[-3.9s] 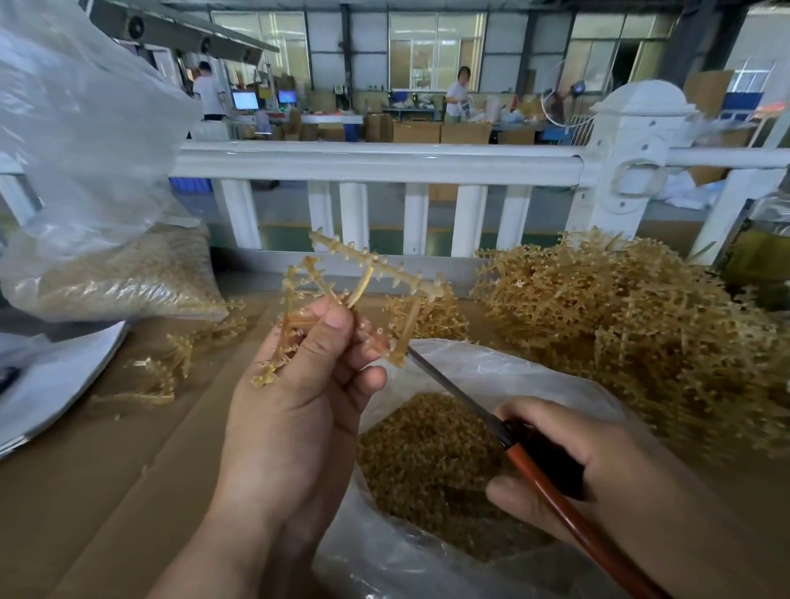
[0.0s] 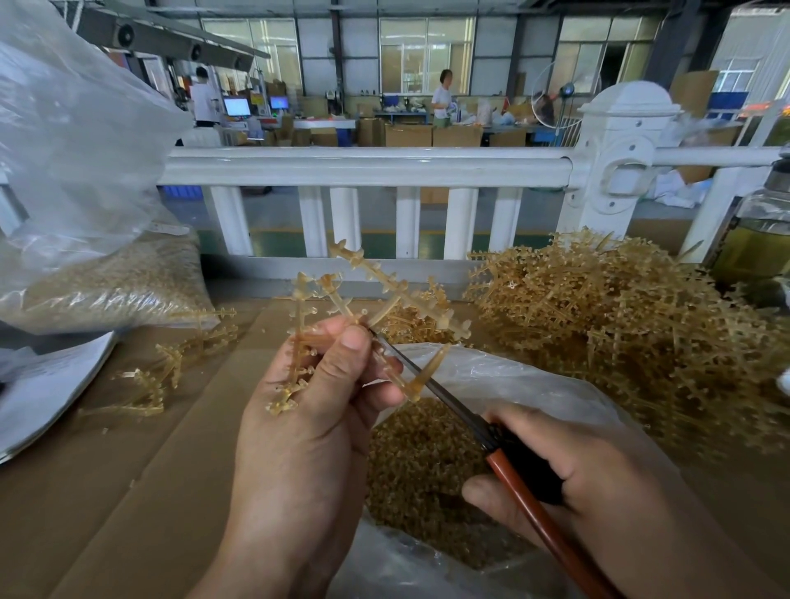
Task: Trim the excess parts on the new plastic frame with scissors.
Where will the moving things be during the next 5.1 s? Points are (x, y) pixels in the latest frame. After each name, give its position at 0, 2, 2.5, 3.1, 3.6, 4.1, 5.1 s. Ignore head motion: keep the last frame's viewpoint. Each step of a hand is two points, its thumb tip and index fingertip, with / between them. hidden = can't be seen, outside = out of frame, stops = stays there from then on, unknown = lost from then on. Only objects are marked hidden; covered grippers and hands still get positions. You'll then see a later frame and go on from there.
red-handled scissors: (501, 451) (493, 448) (493, 447) (493, 446) (490, 441) (503, 437) (616, 364)
amber branched plastic frame: (368, 325) (363, 333) (367, 339) (366, 337) (368, 335) (377, 348) (496, 423)
left hand: (354, 327)/(368, 335) (359, 337)/(359, 319) (367, 337)/(380, 338) (370, 342)/(371, 334) (368, 338)/(368, 327) (377, 344)/(387, 335) (524, 429)/(478, 362)
right hand: (472, 516)/(455, 419) (476, 501)/(464, 404) unknown

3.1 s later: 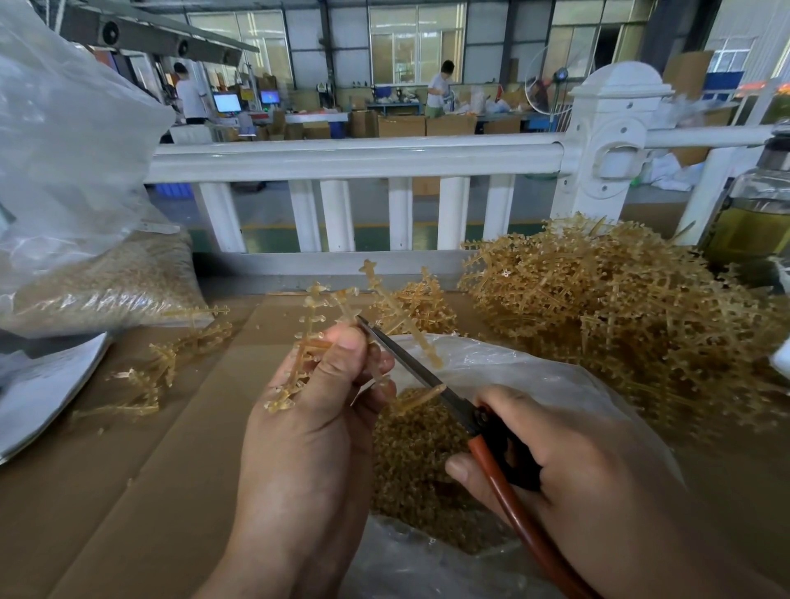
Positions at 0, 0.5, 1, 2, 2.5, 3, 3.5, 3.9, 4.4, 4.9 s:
red-handled scissors: (485, 435) (480, 430) (493, 426) (605, 350) (584, 369) (619, 353) (608, 348) (502, 432) (499, 426) (496, 429)
amber branched plastic frame: (355, 331) (357, 329) (366, 341) (487, 412) (491, 452) (516, 462) (491, 426) (423, 389) (418, 380) (413, 388)
left hand: (359, 335)/(361, 327) (357, 332)/(357, 321) (366, 338)/(376, 329) (513, 417)/(469, 353) (465, 396)/(457, 377) (514, 460)/(483, 411) (457, 382)/(464, 395) (377, 337)/(390, 358) (364, 334)/(380, 348) (369, 339)/(384, 355)
right hand: (441, 460)/(461, 427) (444, 474)/(450, 415) (453, 485)/(465, 393) (523, 393)/(543, 329) (523, 425)/(529, 336) (544, 400)/(551, 320) (543, 381)/(555, 310) (464, 509)/(457, 380) (485, 491)/(470, 365) (459, 477)/(469, 374)

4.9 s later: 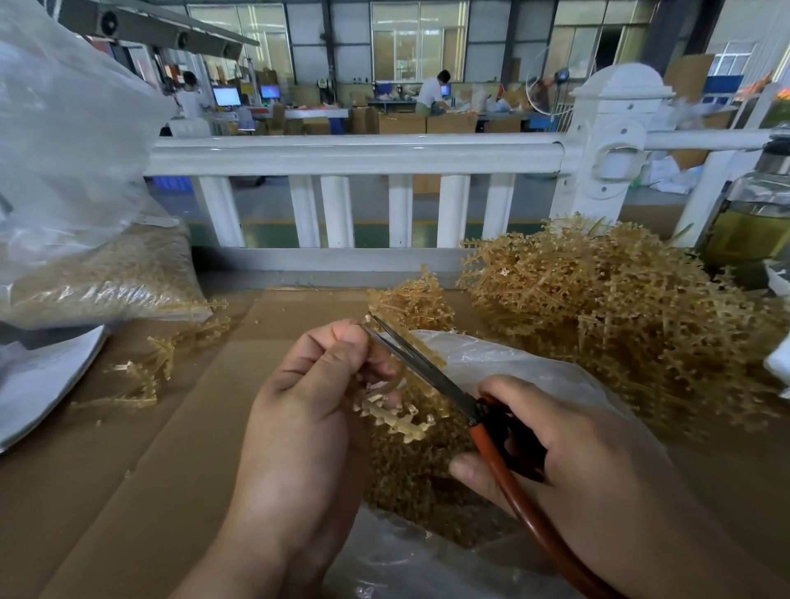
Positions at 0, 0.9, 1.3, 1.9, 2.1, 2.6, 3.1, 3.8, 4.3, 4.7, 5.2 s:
red-handled scissors: (486, 424) (488, 422) (491, 424) (519, 382) (513, 395) (597, 350) (593, 353) (644, 342) (499, 432) (488, 438) (489, 434)
amber branched plastic frame: (405, 383) (406, 387) (407, 380) (432, 353) (416, 358) (411, 359) (468, 374) (485, 351) (342, 271) (348, 278) (363, 293)
left hand: (362, 333)/(377, 349) (373, 337)/(385, 348) (373, 339)/(386, 350) (393, 335)/(386, 343) (363, 335)/(371, 347) (357, 335)/(367, 347) (428, 357)/(408, 345) (481, 401)/(452, 386) (319, 316)/(317, 320) (319, 312)/(326, 320) (336, 321)/(338, 333)
right hand: (448, 470)/(461, 370) (450, 477)/(463, 395) (456, 473)/(467, 409) (478, 409)/(468, 373) (498, 427)/(464, 398) (550, 372)/(534, 327) (521, 393)/(517, 350) (550, 380)/(581, 311) (468, 509)/(458, 380) (460, 510)/(450, 397) (458, 500)/(452, 403)

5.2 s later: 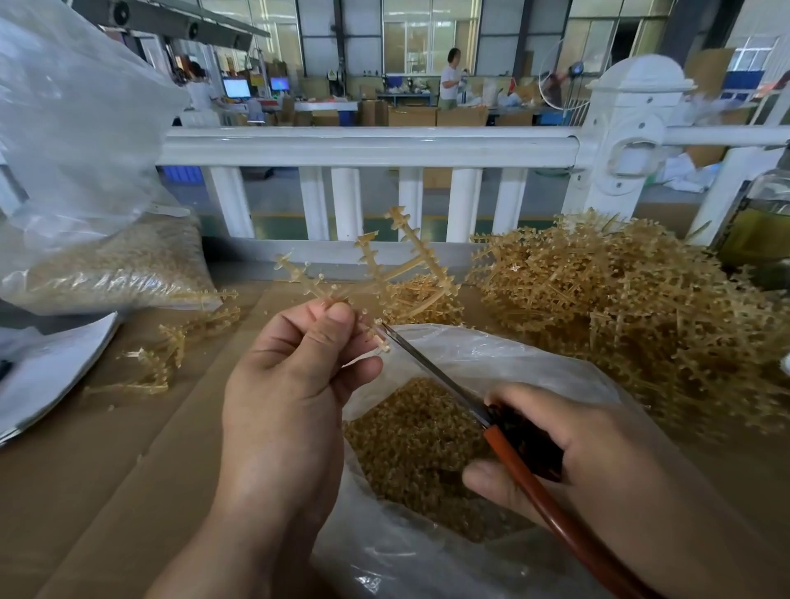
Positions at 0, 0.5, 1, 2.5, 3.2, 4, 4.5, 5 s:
amber branched plastic frame: (375, 284) (375, 284) (372, 284) (380, 284) (393, 295) (397, 296) (403, 300) (409, 300)
left hand: (348, 311)/(350, 323) (348, 309)/(349, 321) (345, 310)/(346, 321) (350, 311)/(355, 322) (362, 317)/(364, 329) (365, 322)/(366, 335) (376, 323)/(373, 334) (379, 328)/(381, 334)
right hand: (467, 489)/(462, 395) (473, 498)/(461, 400) (459, 481)/(466, 398) (466, 475)/(475, 396) (467, 475)/(471, 398) (470, 471)/(477, 399) (463, 469)/(470, 395) (464, 469)/(477, 398)

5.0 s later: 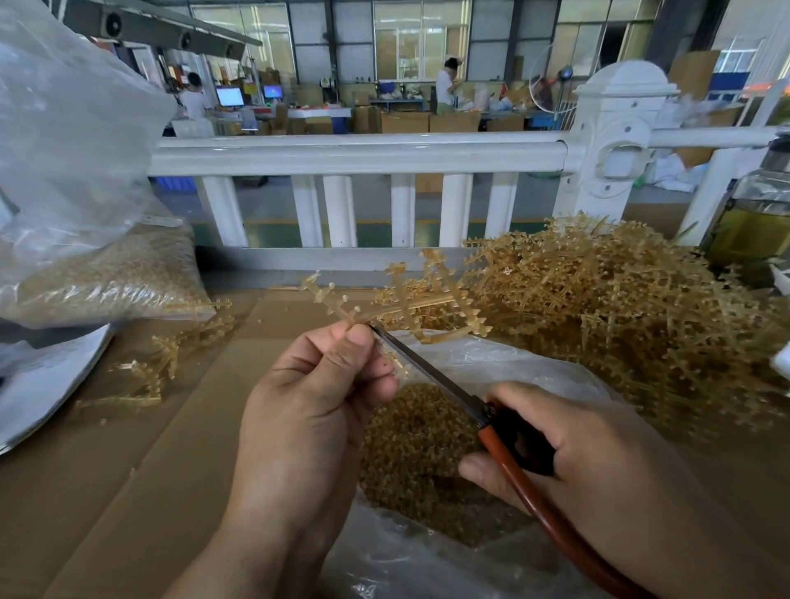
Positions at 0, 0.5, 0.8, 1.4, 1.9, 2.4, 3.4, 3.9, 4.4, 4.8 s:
red-handled scissors: (494, 425) (496, 424) (494, 426) (494, 425) (494, 427) (492, 429) hidden hidden hidden (503, 410)
right hand: (457, 475)/(470, 403) (462, 472)/(470, 396) (461, 474)/(471, 384) (458, 470)/(476, 428) (456, 470)/(475, 427) (454, 470)/(484, 439) unknown

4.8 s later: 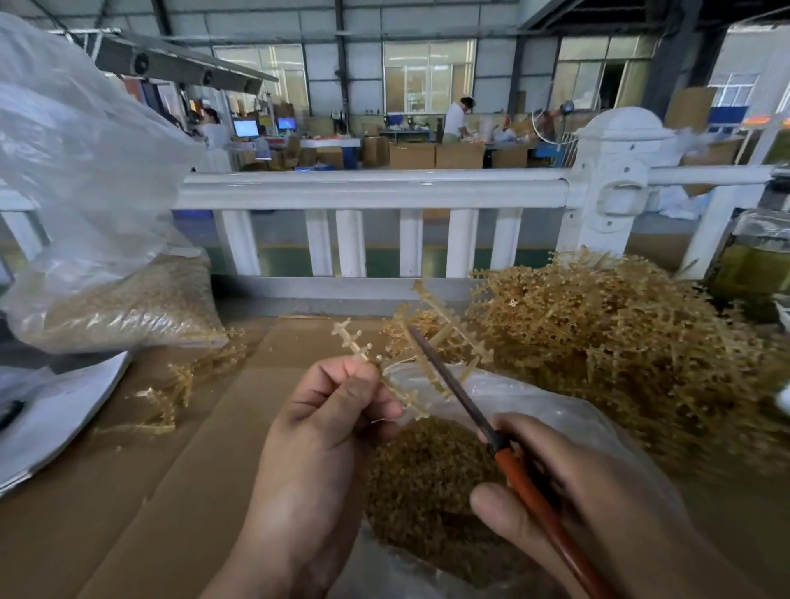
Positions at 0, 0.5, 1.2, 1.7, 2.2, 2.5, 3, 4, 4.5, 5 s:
red-handled scissors: (509, 451) (501, 462) (499, 459) (495, 458) (494, 460) (495, 461) (497, 457) (500, 450) (496, 455) (492, 459)
amber branched plastic frame: (415, 350) (411, 363) (424, 365) (414, 366) (413, 368) (411, 367) (409, 370) (412, 359) (414, 378) (409, 364)
left hand: (370, 374)/(379, 383) (373, 373)/(382, 384) (378, 373)/(390, 384) (375, 377)/(387, 388) (370, 372)/(384, 389) (372, 374)/(385, 382) (375, 371)/(385, 380) (377, 358)/(373, 378) (368, 368)/(370, 388) (352, 360)/(379, 381)
right hand: (447, 507)/(443, 415) (448, 527)/(467, 437) (473, 536)/(462, 448) (470, 530)/(468, 412) (477, 541)/(467, 422) (464, 519)/(460, 419) unknown

